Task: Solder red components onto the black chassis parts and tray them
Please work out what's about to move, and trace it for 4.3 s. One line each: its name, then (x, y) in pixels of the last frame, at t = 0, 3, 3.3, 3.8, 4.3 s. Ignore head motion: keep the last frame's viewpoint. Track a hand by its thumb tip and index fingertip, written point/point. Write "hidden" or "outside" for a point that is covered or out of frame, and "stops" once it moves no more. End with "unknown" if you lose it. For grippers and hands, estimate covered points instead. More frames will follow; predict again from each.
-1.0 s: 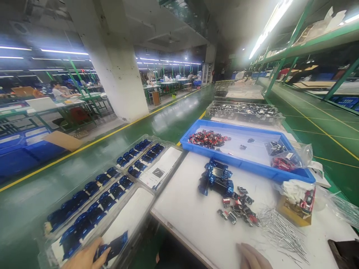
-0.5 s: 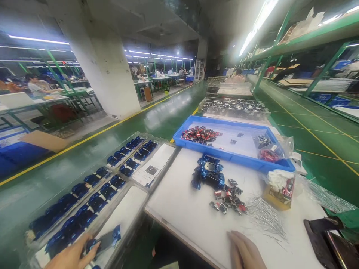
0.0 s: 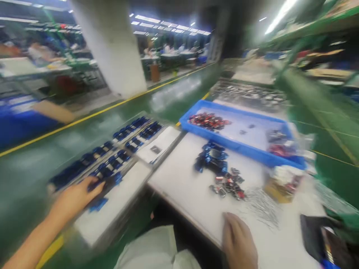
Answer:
white foam sheet: (115, 202) (100, 189) (136, 163) (162, 142) (163, 141)

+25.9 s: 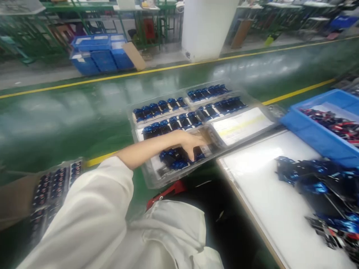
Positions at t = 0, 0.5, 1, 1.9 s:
bunch of blue and black chassis parts: (179, 156) (170, 160) (169, 167) (163, 157)
left hand: (192, 164)/(207, 146) (189, 167)/(192, 152) (153, 179)/(174, 162) (150, 169)/(171, 150)

